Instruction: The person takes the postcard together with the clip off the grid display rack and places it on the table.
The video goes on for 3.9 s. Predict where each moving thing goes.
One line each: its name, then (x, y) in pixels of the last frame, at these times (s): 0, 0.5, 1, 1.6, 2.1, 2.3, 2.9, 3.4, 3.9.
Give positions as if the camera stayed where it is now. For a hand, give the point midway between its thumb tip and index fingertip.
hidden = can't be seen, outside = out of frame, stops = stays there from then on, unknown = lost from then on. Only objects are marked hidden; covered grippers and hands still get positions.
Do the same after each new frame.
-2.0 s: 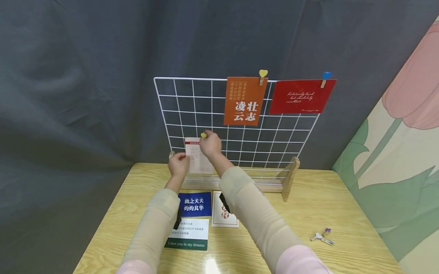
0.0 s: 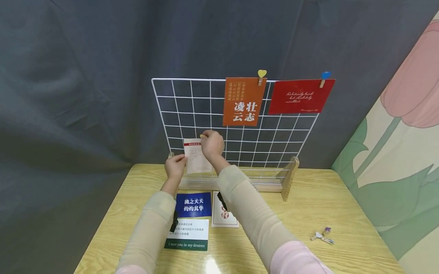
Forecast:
white postcard with red header: (197, 156) (197, 158) (195, 159) (195, 161) (194, 163) (193, 166) (193, 171) (191, 177) (191, 182)
yellow heart clip: (202, 137) (203, 136) (205, 135) (206, 138) (207, 144) (209, 148) (210, 158) (216, 165) (215, 208)
left hand: (191, 156) (192, 158) (189, 160) (188, 162) (187, 165) (186, 167) (186, 172) (185, 178) (185, 183)
right hand: (207, 135) (208, 134) (210, 132) (212, 135) (213, 142) (216, 145) (216, 156) (222, 164) (228, 174)

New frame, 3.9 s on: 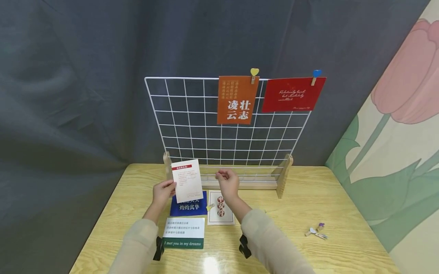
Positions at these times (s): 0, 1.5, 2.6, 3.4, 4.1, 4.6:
white postcard with red header: (187, 181) (163, 201) (151, 211) (148, 217) stops
left hand: (180, 182) (155, 202) (143, 210) (140, 214) (142, 215) (142, 218)
right hand: (223, 172) (231, 185) (225, 198) (216, 205) (216, 210) (218, 213)

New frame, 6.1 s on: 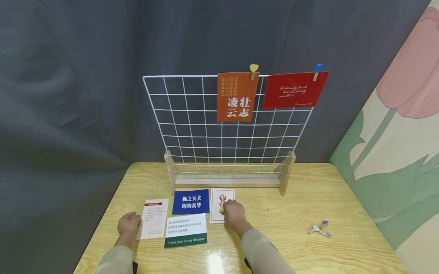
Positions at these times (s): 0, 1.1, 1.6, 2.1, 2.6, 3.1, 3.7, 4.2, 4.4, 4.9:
yellow heart clip: (222, 210) hidden (287, 211) hidden hidden hidden (316, 227) stops
left hand: (141, 216) (142, 209) (149, 202) (156, 197) (164, 194) (169, 193) (169, 187) (171, 173) (173, 168) (174, 158)
right hand: (232, 212) (268, 205) (292, 210) (312, 221) (320, 227) (322, 229) (326, 202) (326, 174) (327, 164) (327, 143)

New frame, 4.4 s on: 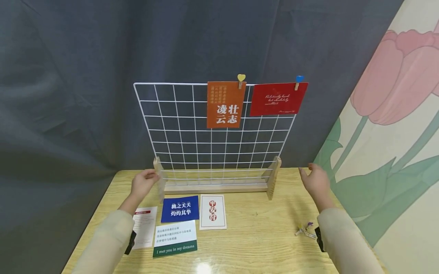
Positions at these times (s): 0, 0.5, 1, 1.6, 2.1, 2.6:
left hand: (162, 174) (163, 163) (162, 147) (169, 135) (179, 129) (193, 125)
right hand: (310, 167) (310, 147) (311, 131) (311, 114) (300, 100) (280, 87)

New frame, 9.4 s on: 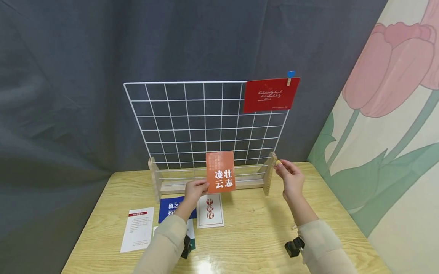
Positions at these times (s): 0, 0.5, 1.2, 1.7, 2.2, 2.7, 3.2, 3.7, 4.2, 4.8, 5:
orange postcard with Chinese characters: (220, 171) (222, 178) (226, 186) (228, 193) (231, 199) (232, 203) (233, 209) (236, 209) stops
yellow heart clip: (277, 164) (287, 177) (294, 193) (302, 210) (306, 220) (305, 226) (306, 231) stops
left hand: (214, 182) (216, 189) (221, 196) (222, 203) (225, 208) (227, 211) (228, 215) stops
right hand: (283, 162) (294, 175) (303, 193) (310, 208) (312, 217) (313, 224) (315, 233) (315, 237) stops

